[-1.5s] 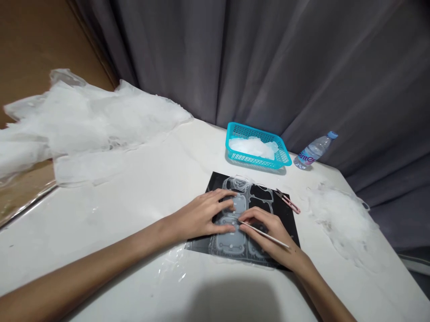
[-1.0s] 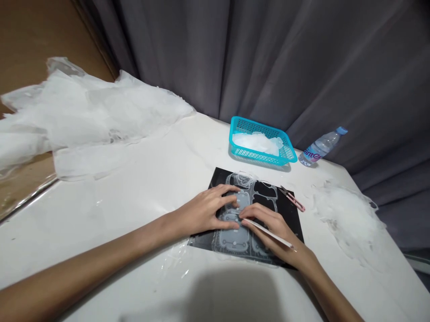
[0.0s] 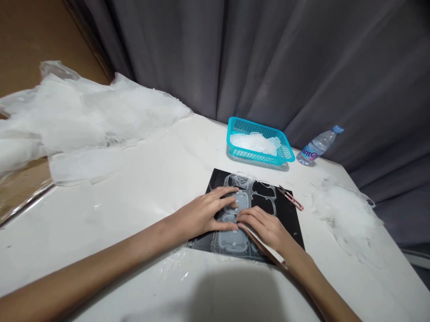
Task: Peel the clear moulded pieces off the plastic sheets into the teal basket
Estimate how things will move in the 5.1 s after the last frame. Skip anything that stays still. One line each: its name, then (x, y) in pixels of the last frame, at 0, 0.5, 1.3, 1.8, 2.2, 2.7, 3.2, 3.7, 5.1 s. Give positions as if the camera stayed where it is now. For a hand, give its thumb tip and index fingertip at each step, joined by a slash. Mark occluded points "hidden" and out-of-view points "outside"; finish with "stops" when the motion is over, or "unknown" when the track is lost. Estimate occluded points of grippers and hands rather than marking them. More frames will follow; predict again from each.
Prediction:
flat white blade tool: (263, 244) (263, 236) (289, 228) (297, 233) (272, 235) (258, 211) (255, 189) (262, 198) (256, 206)
clear moulded piece: (236, 202) (237, 195) (244, 187) (238, 207) (238, 207) (235, 219) (236, 210) (233, 205) (237, 215)
clear plastic sheet: (248, 219) (248, 219) (250, 210) (249, 217) (249, 217) (249, 220) (249, 214) stops
left hand: (237, 229)/(239, 210) (241, 213)/(222, 206) (239, 191)/(230, 201) (244, 196)/(246, 201) (243, 199)/(243, 203) (241, 209)/(241, 214) (235, 208)/(235, 210) (240, 196)/(231, 198) (244, 218)/(243, 222)
right hand: (244, 226)/(237, 224) (244, 219)/(237, 201) (263, 206)/(252, 195) (281, 202)/(266, 193) (258, 213)/(251, 201) (236, 203)/(237, 208) (247, 182)/(248, 188) (249, 203)/(245, 202) (250, 202)/(249, 205)

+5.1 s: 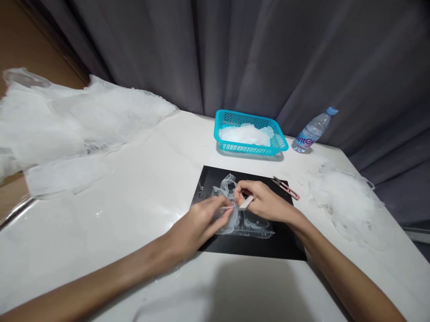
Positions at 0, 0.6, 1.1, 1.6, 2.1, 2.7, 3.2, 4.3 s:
flat white blade tool: (247, 202) (268, 209) (267, 220) (265, 220) (265, 219) (276, 202) (272, 205) (271, 206)
clear moulded piece: (227, 213) (226, 206) (227, 207) (228, 206) (231, 205) (239, 198) (234, 198) (231, 201)
left hand: (233, 216)/(234, 219) (226, 205)/(231, 203) (225, 209)/(233, 205) (226, 207)/(230, 206) (226, 205)/(231, 206) (234, 224)/(235, 201) (231, 208)/(229, 192) (228, 197)/(226, 196)
right hand: (240, 199)/(239, 201) (241, 206)/(243, 198) (242, 208)/(248, 208) (242, 207)/(249, 208) (242, 205)/(248, 207) (250, 191)/(252, 192) (248, 192)/(248, 190) (242, 197)/(244, 193)

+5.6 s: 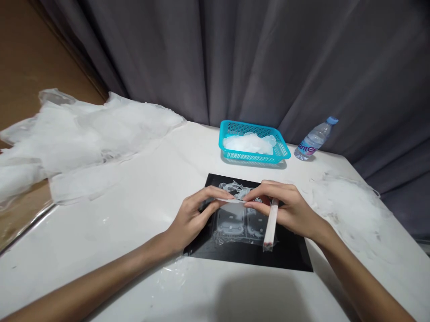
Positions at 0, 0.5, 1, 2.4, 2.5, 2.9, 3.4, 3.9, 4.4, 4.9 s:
flat white blade tool: (271, 223) (274, 223) (258, 221) (255, 216) (256, 219) (257, 212) (258, 208) (260, 214) (261, 218) (262, 217)
clear moulded piece: (231, 202) (230, 204) (228, 202) (226, 210) (226, 210) (229, 211) (232, 209) (231, 208) (231, 213) (232, 216)
left hand: (220, 201)/(230, 202) (228, 197)/(227, 192) (231, 197)/(229, 189) (230, 212)/(237, 207) (230, 213)/(237, 208) (232, 209)/(230, 209) (231, 207)/(234, 204) (228, 206)/(233, 204) (230, 208)/(232, 209) (231, 211)/(233, 212)
right hand: (248, 207)/(244, 204) (250, 208)/(239, 199) (245, 209)/(240, 207) (240, 210)/(238, 210) (240, 211)/(240, 211) (241, 206)/(241, 207) (245, 203)/(244, 204) (245, 206)/(245, 206) (245, 210)/(251, 210) (245, 210)/(247, 210)

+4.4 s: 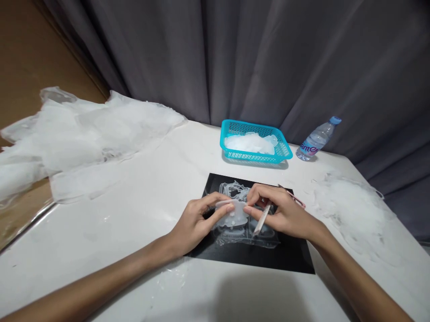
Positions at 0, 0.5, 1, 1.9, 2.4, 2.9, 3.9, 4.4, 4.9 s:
flat white blade tool: (263, 218) (264, 217) (263, 218) (267, 207) (260, 209) (264, 206) (270, 210) (264, 209) (292, 133)
clear moulded piece: (232, 213) (234, 216) (233, 216) (237, 202) (232, 208) (236, 206) (235, 203) (235, 209) (268, 140)
left hand: (231, 208)/(233, 209) (232, 210)/(234, 212) (234, 210)/(234, 210) (232, 203)/(230, 196) (228, 212)/(236, 209) (232, 209)/(228, 204) (228, 206)/(227, 210) (230, 210)/(233, 208) (236, 227)/(243, 214)
right hand: (247, 210)/(253, 211) (246, 210)/(249, 210) (246, 211)/(248, 211) (250, 200)/(253, 199) (243, 209)/(237, 193) (248, 198)/(247, 198) (246, 199)/(247, 198) (241, 203)/(237, 203) (279, 132)/(275, 141)

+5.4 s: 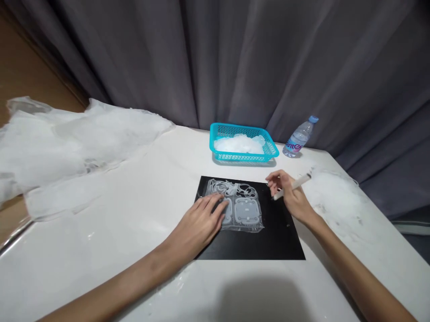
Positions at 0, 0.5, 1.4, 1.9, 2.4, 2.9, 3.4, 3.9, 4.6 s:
flat white blade tool: (294, 185) (292, 221) (285, 231) (289, 233) (285, 246) (284, 248) (286, 202) (297, 244) (262, 240)
clear moulded piece: (247, 212) (251, 207) (251, 207) (251, 207) (251, 207) (251, 207) (257, 186) (246, 213) (243, 215)
left hand: (224, 216)/(230, 205) (240, 246)/(252, 226) (245, 252)/(254, 227) (245, 253)/(254, 226) (243, 251)/(252, 226) (243, 251)/(252, 226) (240, 251)/(249, 225) (243, 208)/(241, 222) (242, 217)/(237, 214)
right hand: (285, 172)/(268, 180) (263, 220)/(265, 225) (258, 227)/(256, 230) (262, 228)/(259, 229) (258, 229)/(254, 227) (256, 228)/(252, 221) (269, 183)/(263, 181) (257, 234)/(244, 219) (251, 217)/(244, 206)

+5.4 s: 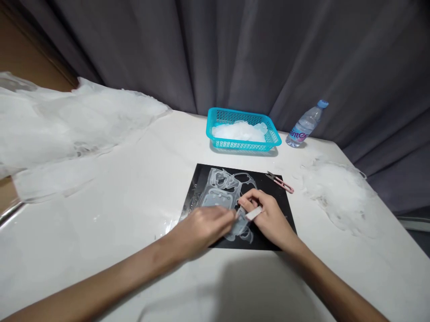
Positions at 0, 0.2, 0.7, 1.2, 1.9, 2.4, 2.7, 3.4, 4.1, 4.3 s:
flat white blade tool: (253, 214) (249, 200) (252, 217) (248, 207) (253, 222) (258, 218) (258, 219) (271, 142) (267, 217) (266, 224)
clear moulded piece: (238, 223) (230, 218) (224, 210) (229, 223) (221, 210) (225, 213) (227, 211) (253, 132) (243, 133) hidden
left hand: (234, 222)/(236, 229) (228, 215)/(227, 224) (228, 198)/(221, 202) (224, 227)/(238, 227) (219, 184)/(232, 197) (213, 178)/(237, 196) (212, 179)/(236, 197) (219, 235)/(232, 219) (219, 245)/(236, 217) (220, 249)/(236, 218)
right hand: (241, 197)/(242, 206) (253, 187)/(251, 194) (240, 205)/(234, 204) (246, 191)/(242, 194) (242, 203)/(236, 198) (242, 203)/(241, 210) (244, 201)/(244, 208) (269, 131)/(262, 138) (241, 214)/(241, 217) (240, 219)/(237, 220)

